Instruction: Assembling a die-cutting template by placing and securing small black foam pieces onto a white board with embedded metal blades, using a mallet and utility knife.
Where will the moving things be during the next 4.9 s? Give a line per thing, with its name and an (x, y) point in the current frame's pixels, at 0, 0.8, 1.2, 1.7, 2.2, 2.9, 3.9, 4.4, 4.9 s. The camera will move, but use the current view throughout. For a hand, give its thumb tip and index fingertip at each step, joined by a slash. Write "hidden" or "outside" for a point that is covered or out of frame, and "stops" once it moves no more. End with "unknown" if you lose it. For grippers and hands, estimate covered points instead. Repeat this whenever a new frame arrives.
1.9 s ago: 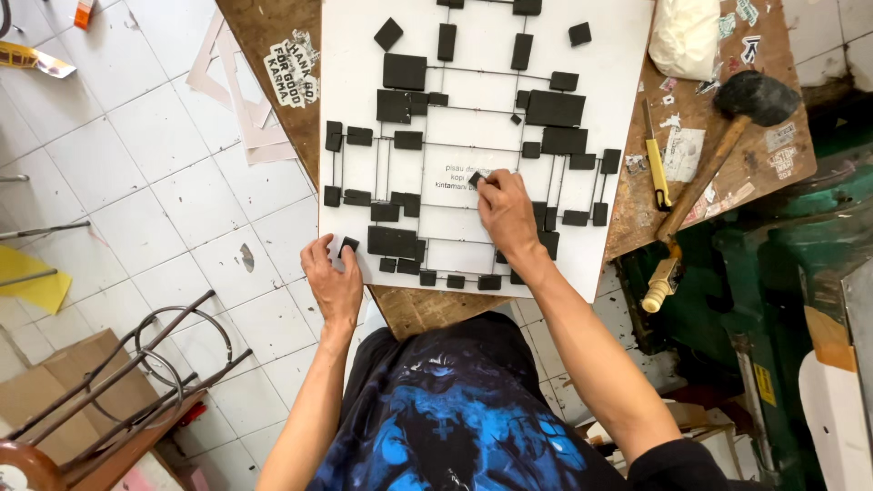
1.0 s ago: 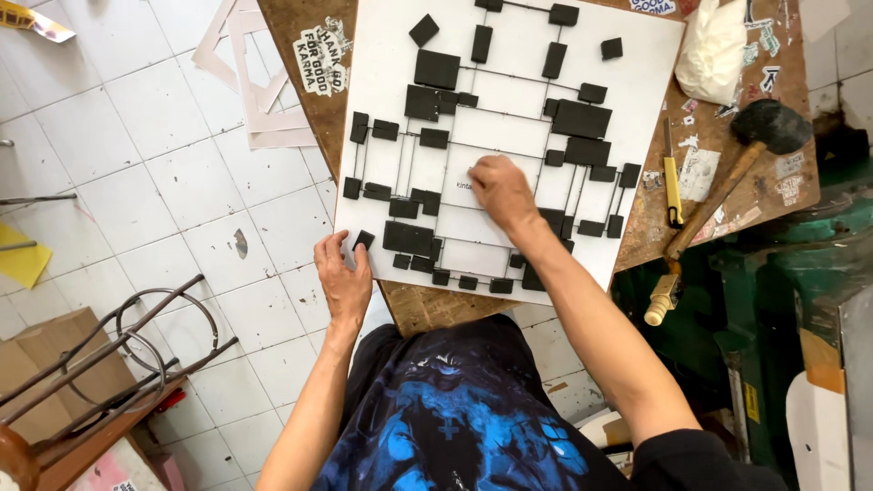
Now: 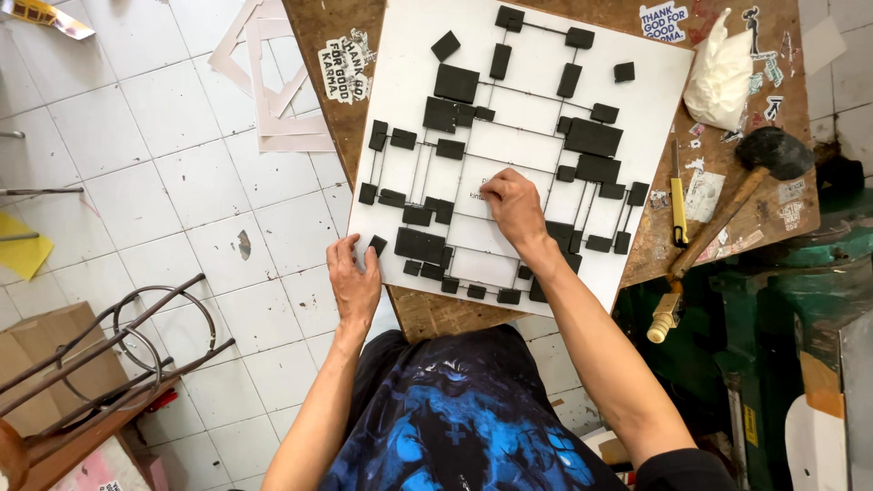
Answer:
black rectangular foam piece: (511, 209) (511, 209) (511, 209) (511, 209) (508, 215) (500, 186) (493, 199) (470, 255) (458, 278)
small black foam block: (446, 46) (446, 46) (446, 49) (417, 64) (388, 230) (365, 246) (408, 252) (439, 253) (453, 277)
left hand: (369, 250)/(357, 238) (433, 42)/(432, 37) (450, 51)/(443, 42) (417, 59)/(410, 46) (380, 227)/(377, 218) (360, 243)/(357, 232) (402, 253)/(402, 241) (430, 255)/(429, 237) (447, 272)/(448, 258)
right hand: (488, 193)/(480, 191) (592, 278)/(590, 268) (644, 259)/(644, 248) (683, 110)/(682, 109) (507, 217)/(507, 206) (500, 191)/(496, 190) (496, 209)/(493, 202) (469, 255)/(472, 240) (457, 285)/(456, 272)

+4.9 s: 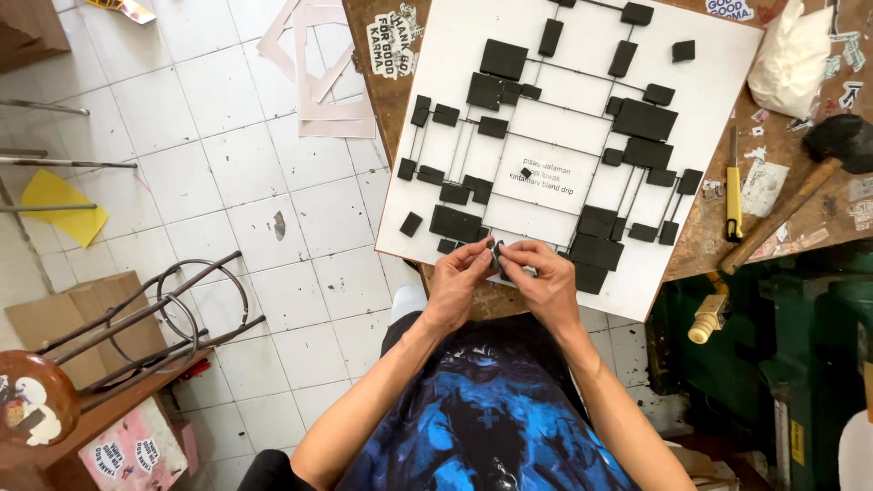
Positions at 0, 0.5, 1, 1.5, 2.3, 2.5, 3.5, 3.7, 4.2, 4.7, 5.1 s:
black rectangular foam piece: (499, 254) (510, 245) (502, 245) (502, 253) (496, 250) (500, 252) (559, 166) stops
small black foam block: (492, 255) (505, 253) (496, 248) (498, 255) (492, 252) (494, 256) (395, 212) (393, 206) (412, 211) (420, 211) (425, 213)
left hand: (488, 249)/(489, 235) (499, 250)/(500, 235) (494, 245)/(495, 231) (493, 252)/(493, 238) (488, 248)/(489, 235) (490, 252)/(490, 238) (395, 221)/(384, 199) (392, 219)/(378, 199) (417, 225)/(404, 207) (426, 225)/(412, 208) (431, 227)/(416, 209)
right hand: (499, 260)/(498, 247) (511, 250)/(511, 236) (504, 254)/(504, 242) (502, 257)/(501, 247) (495, 254)/(493, 245) (500, 253)/(498, 244) (571, 181)/(557, 174) (583, 181)/(568, 169) (576, 234)/(572, 220) (557, 263)/(551, 250) (558, 278)/(550, 265)

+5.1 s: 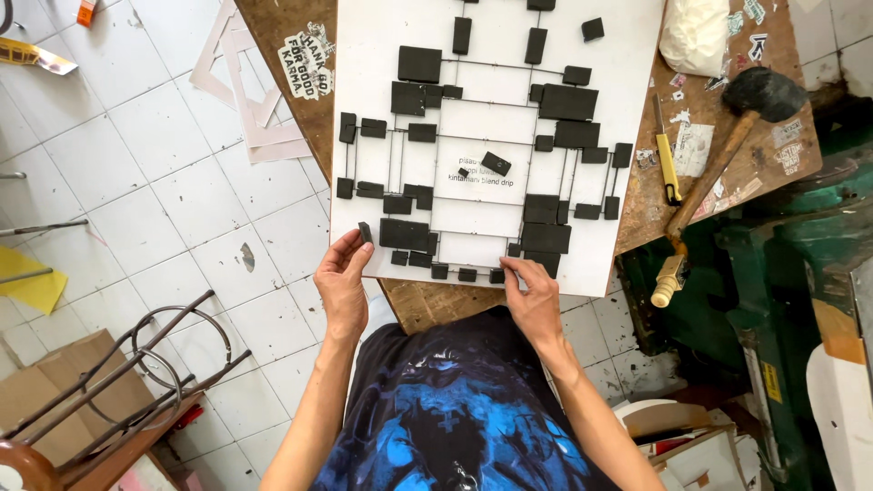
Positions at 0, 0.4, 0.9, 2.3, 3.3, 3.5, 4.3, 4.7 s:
small black foam block: (366, 233) (361, 221) (354, 178) (398, 221) (424, 225) (424, 224) (406, 232) (405, 235)
left hand: (373, 246)/(356, 230) (370, 234)/(352, 220) (364, 188)/(343, 174) (407, 234)/(388, 220) (435, 237)/(415, 223) (436, 235)/(417, 223) (417, 241)/(400, 233) (415, 244)/(396, 236)
right hand: (509, 273)/(499, 262) (500, 292)/(489, 284) (519, 309)/(510, 298) (542, 308)/(533, 297) (567, 274)/(556, 266) (568, 266)/(556, 258) (597, 40)/(577, 39) (598, 51)/(604, 51)

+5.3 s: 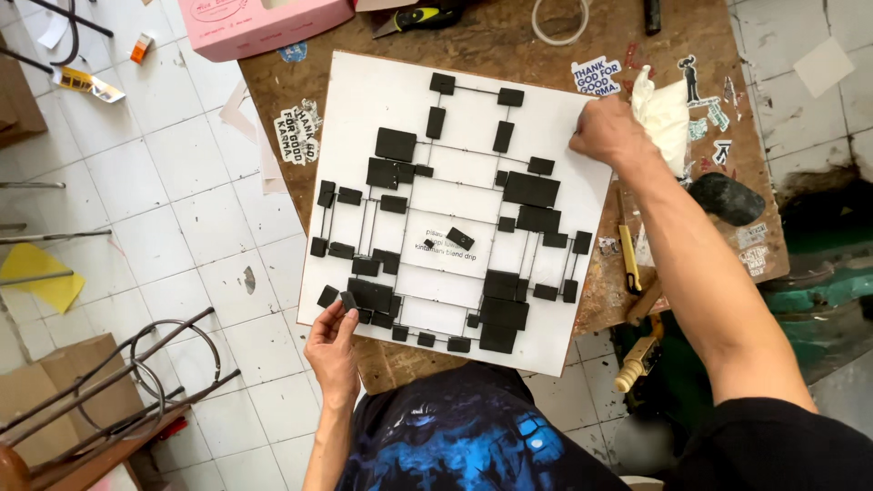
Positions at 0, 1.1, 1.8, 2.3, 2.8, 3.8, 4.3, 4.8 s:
small black foam block: (348, 301) (393, 301) (396, 291) stops
square black foam piece: hidden (502, 83) (474, 73) (473, 85) (473, 96) (472, 88) stops
black rubber mallet with wooden handle: (709, 218) (709, 218) (709, 218) (709, 218) (709, 218) (709, 218) (712, 235) (520, 107)
left hand: (354, 309)/(341, 299) (399, 307)/(390, 290) (400, 212)/(388, 191) (419, 92)/(419, 77) (463, 109)/(466, 104) (465, 104)/(467, 81) (463, 94)/(465, 56) (462, 96)/(468, 42)
right hand: (584, 137)/(587, 140) (502, 86)/(499, 75) (480, 77)/(472, 69) (471, 79)/(468, 75) (482, 97)/(477, 96) (640, 254)/(644, 244) (685, 262)/(691, 258) (506, 155)/(529, 116)

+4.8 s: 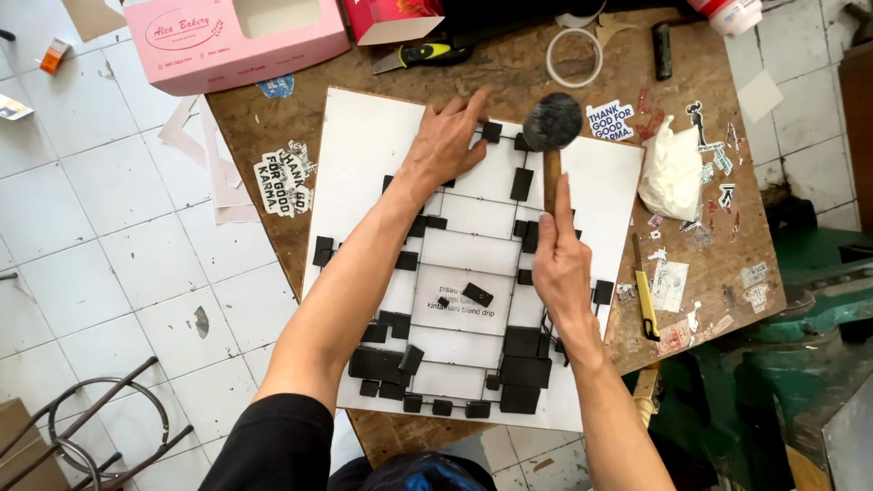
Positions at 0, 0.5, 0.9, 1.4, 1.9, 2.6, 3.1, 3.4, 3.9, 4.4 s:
black rectangular foam piece: (477, 295) (477, 295) (477, 295) (477, 295) (477, 295) (472, 290) (456, 281) (467, 310) (478, 346) (475, 353)
black rubber mallet with wooden handle: (552, 164) (520, 149) (507, 143) (735, 290) (754, 292) (744, 302) stops
left hand: (477, 144)/(489, 89) (482, 141)/(488, 84) (457, 144)/(444, 62) (233, 311)/(206, 292) (395, 387)/(391, 374) (417, 397)/(389, 375) (389, 416)/(364, 393) (379, 416)/(353, 393) (360, 412)/(337, 387) (331, 397)/(318, 376)
right hand: (548, 220)/(570, 179) (523, 203)/(539, 163) (513, 192)/(524, 152) (714, 324)/(743, 303) (719, 315)/(748, 299) (481, 306)/(474, 295) (469, 292)/(462, 288) (481, 321)/(473, 317) (478, 361)/(483, 341) (474, 371)/(481, 351)

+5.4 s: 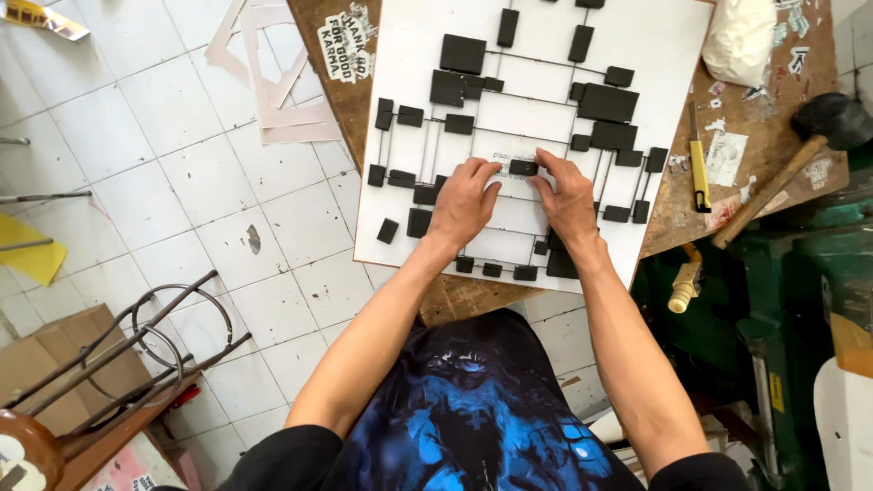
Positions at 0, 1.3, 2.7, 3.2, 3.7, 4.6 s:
black rectangular foam piece: (522, 168) (593, 263) (633, 275) (629, 274) (625, 271) (622, 272)
yellow utility knife: (698, 170) (717, 167) (629, 315) (615, 308) (618, 299) (619, 349)
left hand: (495, 182)/(497, 164) (586, 274)/(585, 261) (630, 280)/(627, 276) (626, 277)/(625, 274) (622, 275)/(620, 274) (619, 269)/(617, 265)
right hand: (534, 178)/(537, 152) (709, 182)/(713, 181) (635, 327)/(625, 313) (618, 320)/(613, 306) (617, 313)/(614, 302) (620, 349)/(611, 341)

